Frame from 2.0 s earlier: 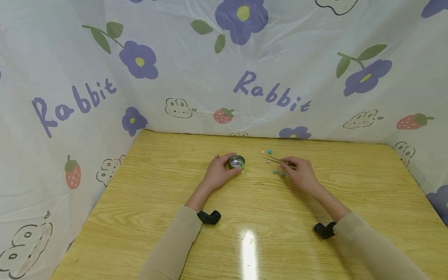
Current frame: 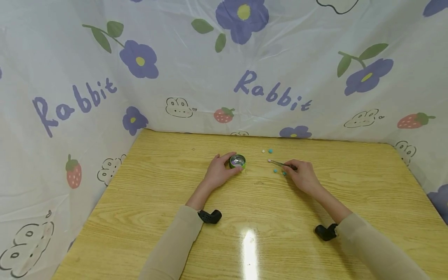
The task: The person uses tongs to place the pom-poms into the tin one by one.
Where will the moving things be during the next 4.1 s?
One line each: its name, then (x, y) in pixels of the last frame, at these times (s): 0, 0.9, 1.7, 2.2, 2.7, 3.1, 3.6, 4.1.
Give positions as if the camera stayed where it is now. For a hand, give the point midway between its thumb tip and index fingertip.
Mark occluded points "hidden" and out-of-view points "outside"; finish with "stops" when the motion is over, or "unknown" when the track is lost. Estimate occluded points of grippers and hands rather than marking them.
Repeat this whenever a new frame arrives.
metal tweezers: (283, 165) (281, 161) (267, 159) (261, 161) (257, 162) (259, 162) (263, 162) (265, 161)
pale pink pom-pom: (270, 161) (267, 158) (252, 155) (246, 157) (242, 159) hidden hidden hidden
right hand: (276, 166) (274, 162) (260, 161) (253, 163) (251, 164) (252, 164) (254, 163) (257, 163)

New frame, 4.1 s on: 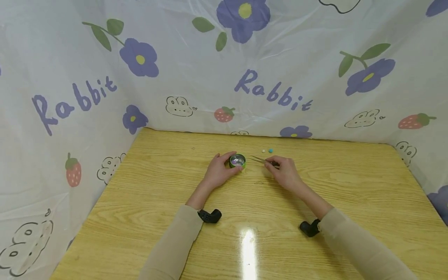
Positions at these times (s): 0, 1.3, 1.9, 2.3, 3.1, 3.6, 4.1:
metal tweezers: (265, 161) (285, 155) (285, 155) (284, 155) (283, 155) (283, 152) (278, 155)
right hand: (257, 163) (276, 156) (277, 157) (277, 157) (276, 157) (276, 154) (271, 156)

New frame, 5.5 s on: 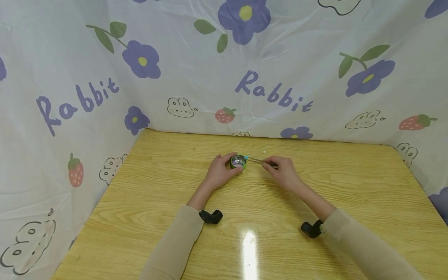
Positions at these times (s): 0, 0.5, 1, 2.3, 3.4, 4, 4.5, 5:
metal tweezers: (262, 162) (260, 163) (262, 163) (269, 157) (277, 154) stops
right hand: (255, 164) (252, 165) (254, 165) (261, 158) (270, 156) stops

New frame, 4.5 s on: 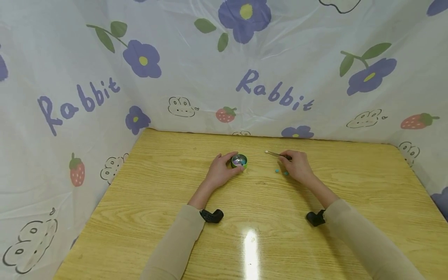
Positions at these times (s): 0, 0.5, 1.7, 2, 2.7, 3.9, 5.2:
metal tweezers: (279, 155) (279, 153) (266, 160) (264, 163) (259, 163) (271, 162) (295, 169)
pale yellow pom-pom: (267, 151) (266, 149) (251, 157) (249, 160) hidden hidden hidden
right hand: (272, 156) (272, 154) (259, 162) (257, 164) (251, 165) (262, 163) (286, 171)

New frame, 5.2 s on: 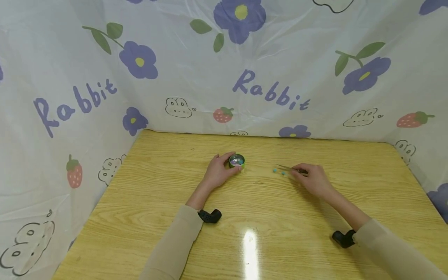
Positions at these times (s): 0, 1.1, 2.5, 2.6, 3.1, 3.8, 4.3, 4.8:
metal tweezers: (292, 169) (291, 173) (271, 163) (269, 163) (262, 162) (256, 162) (257, 160) (262, 158)
small turquoise pom-pom: (274, 170) (275, 170) (256, 159) (253, 159) (246, 159) hidden hidden hidden
right hand: (283, 170) (284, 174) (264, 165) (261, 164) (254, 164) (248, 164) (248, 162) (254, 160)

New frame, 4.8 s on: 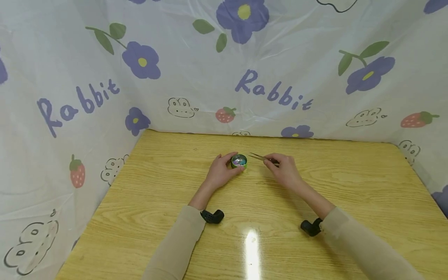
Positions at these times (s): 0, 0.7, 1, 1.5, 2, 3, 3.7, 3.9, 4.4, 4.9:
metal tweezers: (265, 158) (275, 161) (283, 162) (298, 168) (303, 171) (304, 176) (303, 175) (303, 174) (301, 172) (297, 164)
small turquoise pom-pom: (286, 173) (286, 173) (286, 173) (286, 173) (286, 173) (287, 173) (286, 170) (286, 169) (285, 167) (281, 159)
right hand: (256, 160) (266, 163) (275, 164) (289, 169) (296, 172) (297, 177) (296, 176) (296, 176) (293, 173) (289, 166)

